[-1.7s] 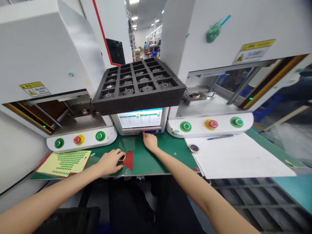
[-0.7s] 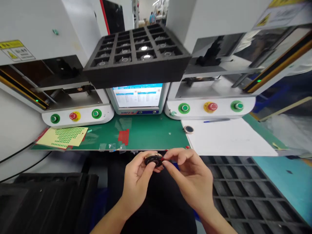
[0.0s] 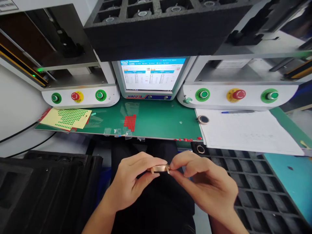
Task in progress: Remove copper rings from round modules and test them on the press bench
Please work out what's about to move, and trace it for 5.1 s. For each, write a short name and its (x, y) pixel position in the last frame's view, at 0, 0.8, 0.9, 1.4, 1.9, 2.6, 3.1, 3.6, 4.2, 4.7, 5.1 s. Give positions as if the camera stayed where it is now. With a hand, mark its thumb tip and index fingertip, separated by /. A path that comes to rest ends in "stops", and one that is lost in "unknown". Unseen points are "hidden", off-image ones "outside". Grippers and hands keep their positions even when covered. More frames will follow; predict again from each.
round black watch module with copper rim: (160, 168) (159, 169) (159, 168) (163, 164) (164, 166) (153, 117) (156, 118) (156, 123) stops
round black watch module with copper rim: (203, 120) (203, 120) (203, 120) (203, 120) (203, 120) (212, 110) (202, 111) (174, 150) (166, 164) (169, 170) (174, 177)
left hand: (159, 172)/(169, 165) (162, 172)/(171, 167) (161, 172)/(170, 166) (164, 169)/(171, 161) (164, 167)/(172, 159) (160, 114)/(153, 110) (162, 119)/(158, 117) (179, 148)/(187, 158) (172, 164)/(177, 163) (171, 173)/(180, 168) (179, 180)/(187, 174)
right hand: (171, 169)/(186, 181) (174, 173)/(178, 175) (173, 171)/(178, 177) (179, 166)/(191, 183) (182, 165)/(194, 181) (213, 102)/(220, 97) (199, 106)/(205, 101) (186, 159)/(195, 125) (185, 172)/(220, 164) (189, 173)/(209, 164) (193, 175)/(205, 164)

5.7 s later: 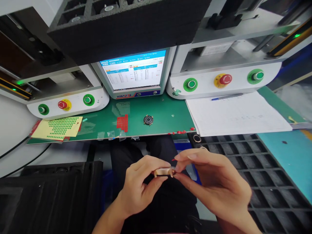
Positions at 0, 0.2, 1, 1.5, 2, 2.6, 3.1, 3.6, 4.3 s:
round black watch module with copper rim: (164, 172) (167, 177) (161, 173) (106, 146) (118, 152) (132, 156) (142, 160) (137, 170) (208, 175)
clear protective film: hidden hidden hidden (130, 139) (131, 145) (134, 160) (136, 166) (138, 172) (206, 177)
left hand: (167, 177)/(172, 168) (170, 181)/(175, 173) (162, 176)/(166, 167) (109, 145)/(111, 144) (124, 150)/(126, 149) (127, 154)/(143, 152) (146, 160)/(152, 152) (137, 166)/(149, 160) (206, 171)/(209, 175)
right hand: (178, 172)/(189, 159) (180, 176)/(184, 165) (180, 173)/(191, 172) (147, 150)/(143, 141) (140, 141)/(141, 129) (145, 158)/(153, 141) unknown

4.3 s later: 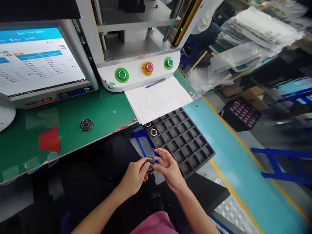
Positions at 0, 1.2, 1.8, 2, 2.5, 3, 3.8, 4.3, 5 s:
round black watch module with copper rim: (87, 125) (87, 125) (97, 130) (99, 131) (70, 186) (54, 181) (49, 191) (54, 223) outside
round black watch module with copper rim: (150, 166) hidden (160, 145) stops
clear protective film: hidden hidden (56, 166) (56, 166) (56, 166) (56, 166) (59, 174) (74, 198) (80, 193)
left hand: (149, 161)/(154, 162) (119, 162)/(124, 157) (98, 131)/(92, 127) (101, 133)/(94, 129) (72, 181)/(80, 176) (56, 177)/(62, 171) (53, 186)/(58, 179) (66, 223)/(70, 211) (77, 232)/(80, 216)
right hand: (152, 165)/(158, 152) (156, 141)/(158, 133) (152, 141)/(163, 136) (120, 138)/(120, 132) (86, 160)/(81, 161) (91, 169)/(89, 169) (93, 172)/(86, 173) (68, 197)/(66, 203) (75, 193)/(69, 202)

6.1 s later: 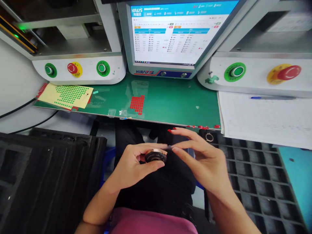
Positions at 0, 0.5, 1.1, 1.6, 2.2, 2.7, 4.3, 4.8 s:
round black watch module with copper rim: (156, 157) (158, 147) (162, 144) (164, 149) (196, 159) (220, 171) hidden hidden
clear protective film: (169, 149) (176, 151) (169, 152) (166, 151) (197, 160) hidden hidden hidden
left hand: (167, 163)/(168, 155) (156, 139)/(163, 147) (166, 142)/(165, 144) (165, 145)/(171, 144) (176, 146)/(184, 145) (183, 149)/(181, 149) outside outside
right hand: (174, 146)/(173, 150) (181, 148)/(183, 156) (174, 152)/(176, 160) (168, 153)/(169, 161) (201, 159)/(198, 162) (213, 166)/(220, 166) unknown

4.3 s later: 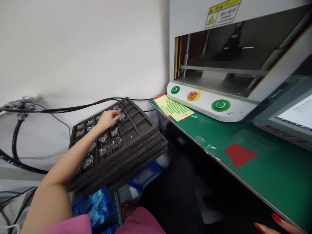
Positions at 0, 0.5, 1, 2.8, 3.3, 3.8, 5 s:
round black watch module with copper rim: hidden hidden hidden (123, 100) (123, 101) (169, 138) outside
clear protective film: hidden (121, 116) (169, 130) (263, 188) stops
left hand: (120, 117)/(121, 118) (126, 114)/(122, 115) (173, 125)/(166, 125) (130, 99)/(127, 99) (128, 97)/(126, 97) (180, 142)/(173, 140) (311, 230)/outside

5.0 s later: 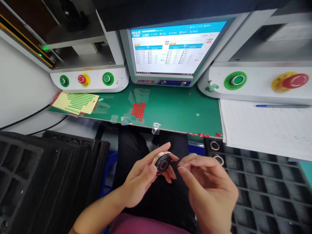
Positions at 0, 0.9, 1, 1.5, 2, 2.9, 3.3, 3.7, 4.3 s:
round black watch module with copper rim: (162, 162) (168, 165) (169, 165) (170, 164) (170, 167) (168, 170) (174, 172) (174, 171) (169, 184)
left hand: (156, 164)/(171, 145) (168, 182)/(173, 146) (169, 183)/(173, 146) (172, 183)/(172, 143) (172, 187)/(174, 146) (171, 170)/(180, 174) (176, 179)/(185, 169) (175, 177)/(182, 170) (160, 164)/(174, 181)
right hand: (179, 165)/(188, 166) (171, 173)/(187, 176) (172, 172)/(187, 175) (172, 171)/(188, 173) (171, 176)/(182, 170) (178, 166)/(171, 160) (173, 169)/(171, 164) (169, 166)/(169, 166) (164, 198)/(168, 167)

